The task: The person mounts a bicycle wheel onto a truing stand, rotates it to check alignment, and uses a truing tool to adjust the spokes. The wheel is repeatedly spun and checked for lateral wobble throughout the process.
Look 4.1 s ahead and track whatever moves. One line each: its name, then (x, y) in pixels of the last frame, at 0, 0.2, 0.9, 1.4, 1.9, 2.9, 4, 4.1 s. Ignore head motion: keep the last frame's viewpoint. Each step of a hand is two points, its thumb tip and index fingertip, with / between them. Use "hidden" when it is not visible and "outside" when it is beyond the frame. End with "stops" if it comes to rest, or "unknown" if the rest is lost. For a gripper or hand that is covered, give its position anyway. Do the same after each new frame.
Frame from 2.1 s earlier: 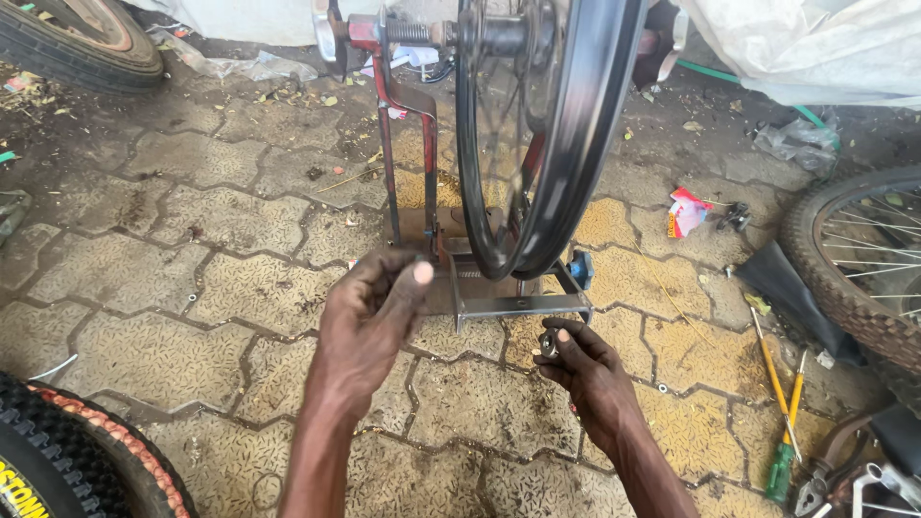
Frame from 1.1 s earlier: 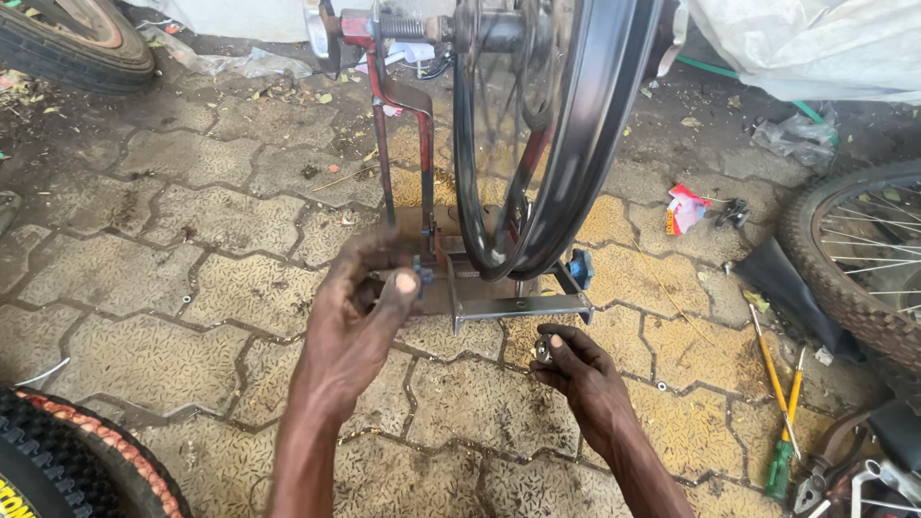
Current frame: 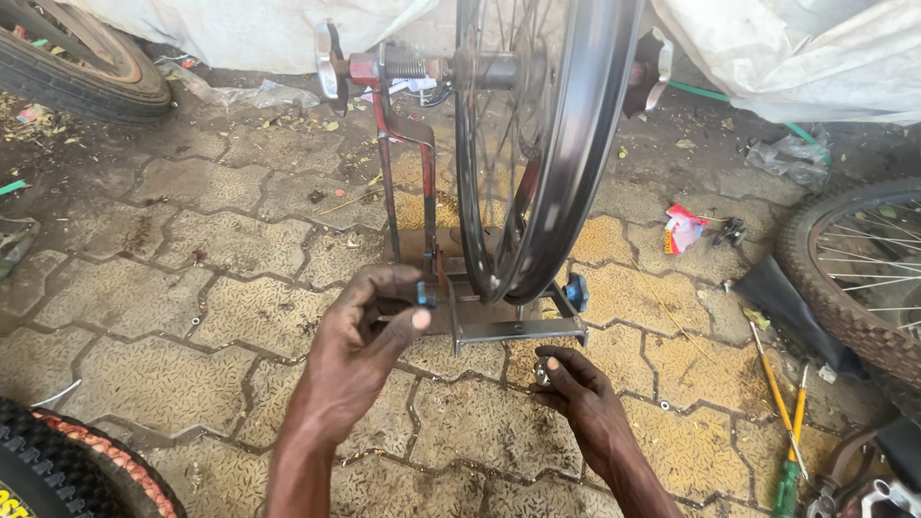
black spoked bicycle wheel without tire: (547, 129) (547, 129) (544, 123) (559, 127) (560, 118) (541, 138) (540, 104) (540, 104)
round metal spoke wrench: (543, 371) (542, 371) (585, 362) (584, 365) (584, 367) (605, 357) (612, 306) (641, 291)
left hand: (416, 310)/(411, 278) (411, 287)/(401, 261) (574, 192)/(564, 130) (540, 197)/(514, 185) (591, 162)/(532, 151) (504, 303)/(501, 293) (536, 241)/(525, 249) (529, 279)/(510, 267)
right hand: (552, 364)/(541, 355) (551, 365)/(543, 354) (598, 342)/(572, 335) (595, 340)/(569, 335) (601, 340)/(572, 339) (588, 348)/(574, 341) (635, 313)/(620, 292) (659, 294)/(643, 271)

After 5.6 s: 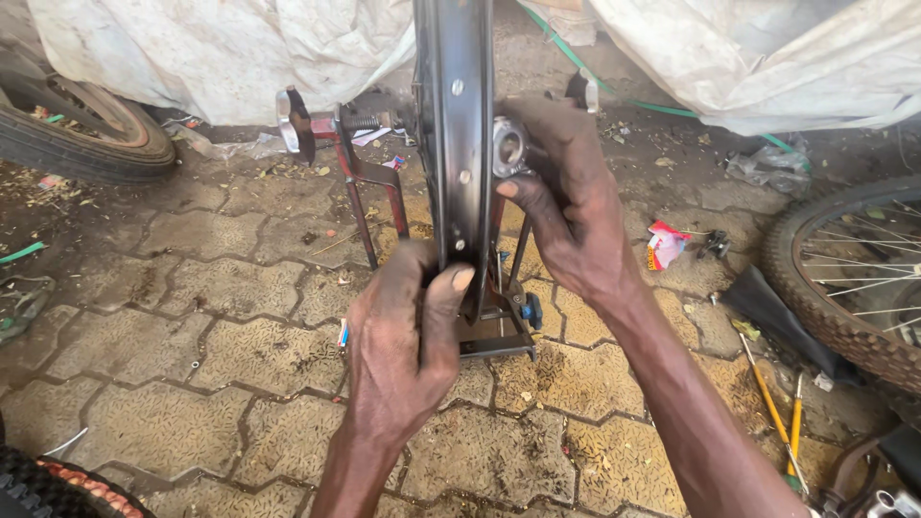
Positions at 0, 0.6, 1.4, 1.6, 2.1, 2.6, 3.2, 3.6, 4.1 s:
black spoked bicycle wheel without tire: (458, 144) (458, 126) (467, 163) (462, 168) (460, 172) (452, 195) (471, 197) (464, 195) (469, 190)
round metal spoke wrench: (505, 147) hidden hidden hidden hidden (514, 103) hidden hidden hidden
left hand: (450, 270)/(445, 269) (443, 202)/(445, 169) (450, 193)/(452, 152) (448, 207)/(439, 143) (450, 206)/(449, 164) (432, 135)/(448, 121) (456, 103)/(459, 108) (435, 91)/(448, 81) (438, 96)/(454, 89)
right hand: (498, 182)/(509, 114) (490, 81)/(476, 32) (478, 106)/(476, 95) (465, 101)/(466, 88) (476, 103)/(479, 96) (511, 118)/(504, 89) (496, 137)/(491, 107) (460, 193)/(471, 77) (455, 145)/(455, 125)

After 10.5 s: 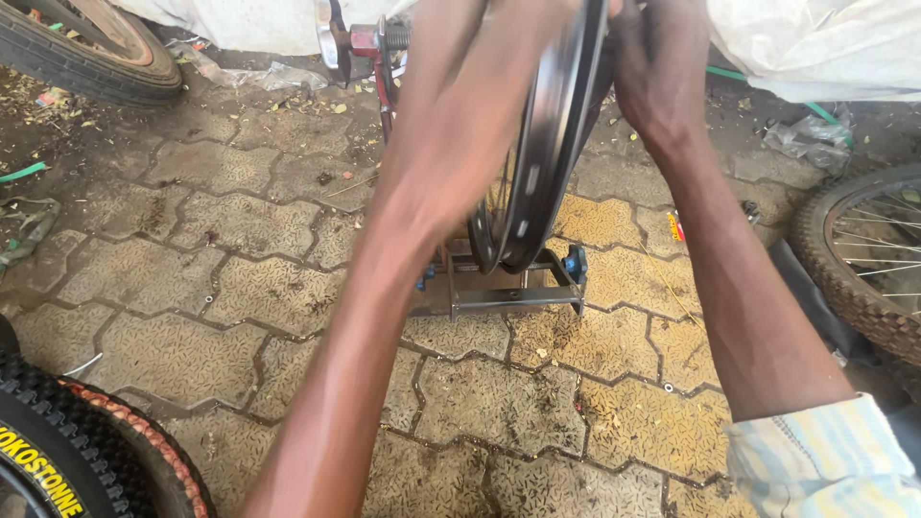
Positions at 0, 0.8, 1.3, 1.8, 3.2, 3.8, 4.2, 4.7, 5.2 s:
black spoked bicycle wheel without tire: (547, 122) (554, 90) (553, 81) (558, 76) (553, 90) (549, 87) (553, 88) (556, 87) (561, 69)
left hand: (569, 31)/(556, 14) (556, 127)/(509, 147) (569, 117)/(509, 155) (574, 120)/(513, 162) (507, 135)/(489, 154) (563, 120)/(498, 165) (558, 129)/(497, 174) (550, 93)/(512, 128) (561, 77)/(518, 150)
right hand: outside (621, 5)/(621, 2) (620, 9)/outside (620, 3)/outside (629, 2)/(623, 3) (624, 5)/(622, 10) (622, 5)/(620, 12) (623, 4)/(619, 9) (612, 8)/outside

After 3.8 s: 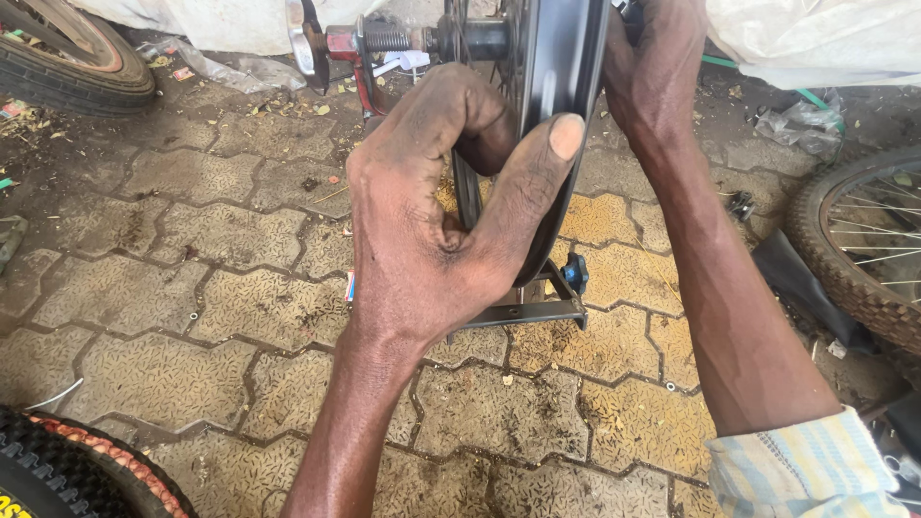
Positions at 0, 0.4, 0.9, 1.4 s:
black spoked bicycle wheel without tire: (544, 98) (549, 98) (552, 98) (557, 78)
left hand: (561, 133)/(492, 182) (555, 143)/(490, 191) (545, 105)/(505, 142) (557, 87)/(512, 165)
right hand: outside/(610, 4) outside/(608, 5) outside/(607, 2) (601, 2)/outside

